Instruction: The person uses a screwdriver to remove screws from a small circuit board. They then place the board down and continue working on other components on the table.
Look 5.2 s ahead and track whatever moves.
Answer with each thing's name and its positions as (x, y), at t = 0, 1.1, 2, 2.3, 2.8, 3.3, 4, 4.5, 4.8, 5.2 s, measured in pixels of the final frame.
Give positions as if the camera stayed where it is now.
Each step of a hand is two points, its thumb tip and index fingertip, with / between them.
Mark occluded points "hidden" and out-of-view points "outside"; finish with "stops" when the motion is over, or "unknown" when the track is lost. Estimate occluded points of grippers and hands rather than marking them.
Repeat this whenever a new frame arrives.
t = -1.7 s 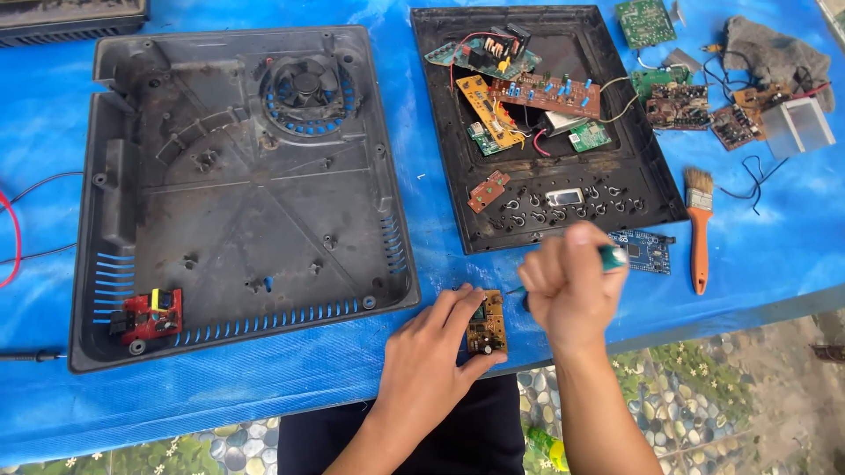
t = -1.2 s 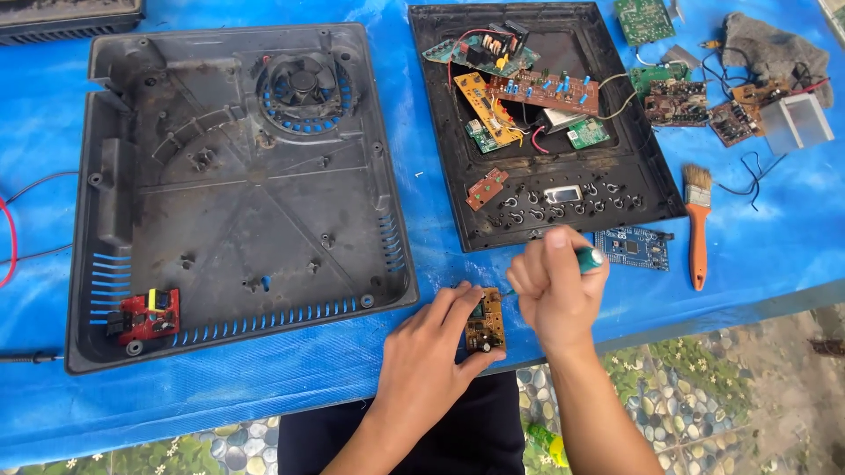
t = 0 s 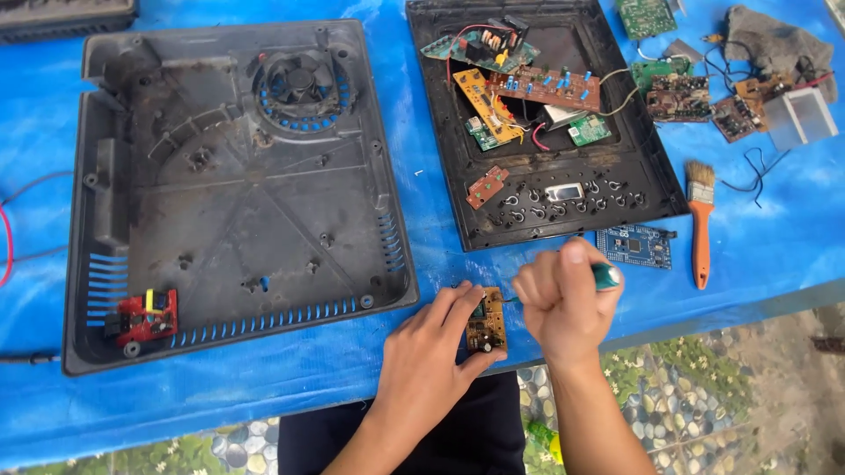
green-handled screwdriver: (602, 276) (617, 273) (587, 260) (568, 257) (564, 264) (570, 260) (610, 277) (599, 270) (572, 263) (573, 265)
right hand: (566, 252)/(571, 294) (582, 245)/(586, 287) (551, 235)/(560, 282) (531, 234)/(545, 278) (528, 240)/(538, 283) (536, 237)/(546, 280) (573, 251)/(577, 297) (559, 243)/(566, 291) (536, 239)/(547, 286) (534, 240)/(548, 285)

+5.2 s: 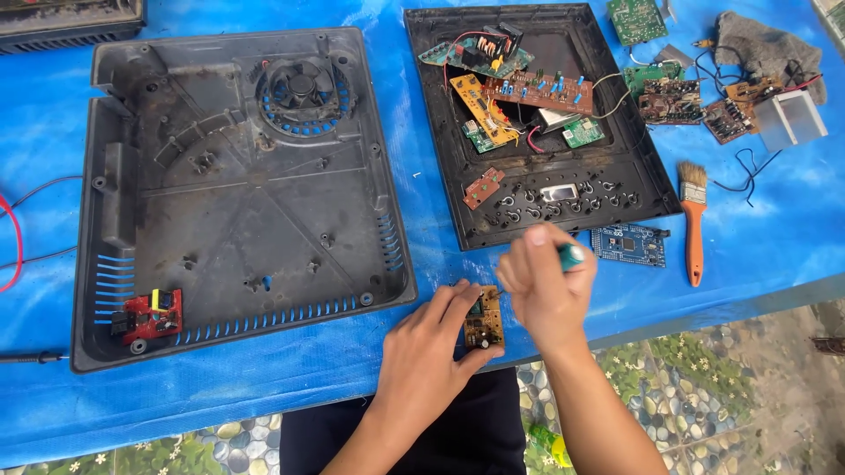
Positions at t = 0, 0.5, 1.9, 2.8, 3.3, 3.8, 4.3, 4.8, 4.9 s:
green-handled screwdriver: (568, 257) (562, 260) (558, 245) (577, 255) (570, 268) (557, 264) (543, 253) (564, 249) (570, 251)
left hand: (502, 352)/(476, 288) (504, 351)/(476, 289) (501, 344)/(480, 271) (498, 350)/(484, 287) (498, 349)/(483, 287) (496, 348)/(482, 285) stops
right hand: (530, 233)/(544, 278) (526, 235)/(537, 280) (523, 224)/(539, 266) (547, 230)/(549, 269) (536, 244)/(546, 285) (522, 242)/(537, 281) (503, 237)/(524, 274) (530, 227)/(539, 264) (540, 229)/(546, 267)

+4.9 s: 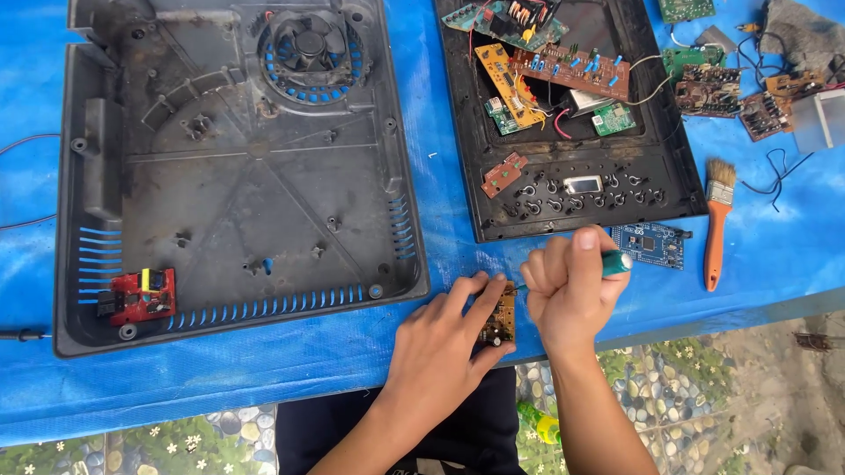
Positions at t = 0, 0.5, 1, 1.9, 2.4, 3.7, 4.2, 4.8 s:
green-handled screwdriver: (611, 263) (639, 268) (609, 270) (588, 255) (592, 255) (596, 251) (622, 267) (620, 274)
right hand: (580, 236)/(580, 276) (621, 236)/(598, 289) (575, 237)/(584, 280) (558, 229)/(560, 270) (558, 230)/(565, 270) (565, 231)/(568, 269) (590, 237)/(588, 281) (585, 247)/(584, 283)

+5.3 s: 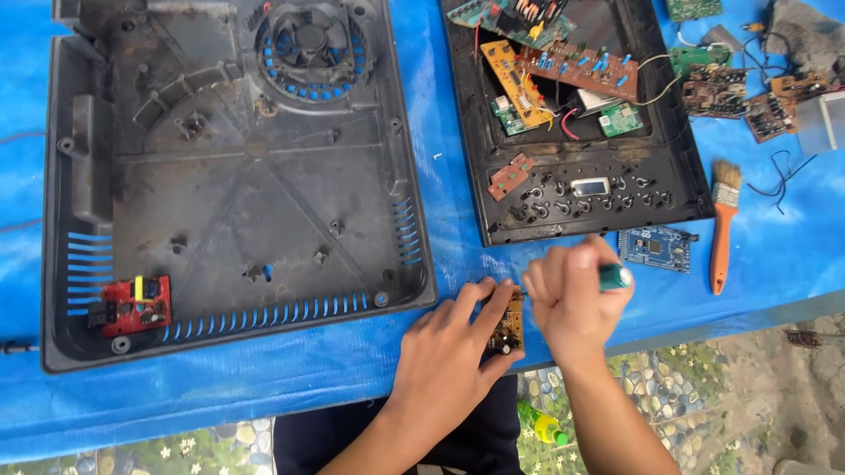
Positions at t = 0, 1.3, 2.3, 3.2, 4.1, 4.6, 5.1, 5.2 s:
green-handled screwdriver: (610, 277) (613, 281) (624, 273) (638, 285) (614, 272) (626, 277) (610, 246) (607, 238)
right hand: (576, 251)/(578, 285) (584, 255)/(587, 290) (595, 246)/(593, 288) (605, 251)/(600, 293) (586, 246)/(583, 285) (597, 253)/(588, 287) (671, 248)/(585, 260) (653, 228)/(583, 256)

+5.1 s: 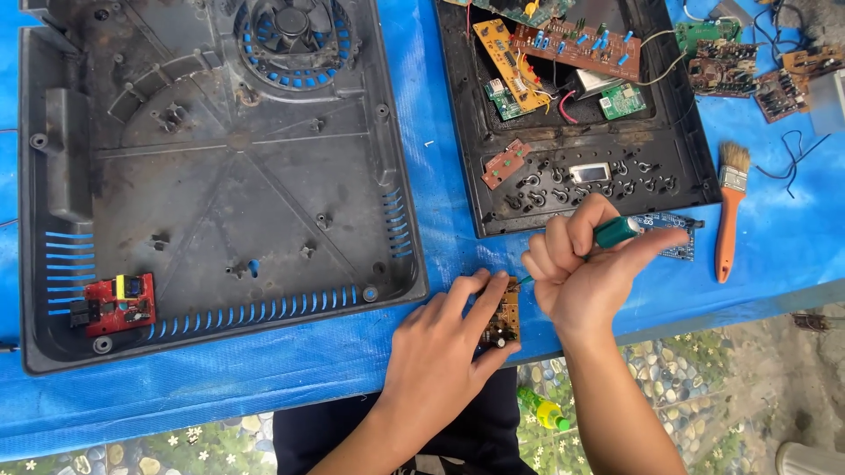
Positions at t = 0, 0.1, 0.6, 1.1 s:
green-handled screwdriver: (611, 234) (608, 225) (592, 280) (626, 233)
right hand: (676, 235)/(586, 249) (657, 215)/(583, 245) (635, 269)/(579, 301) (669, 230)/(600, 256)

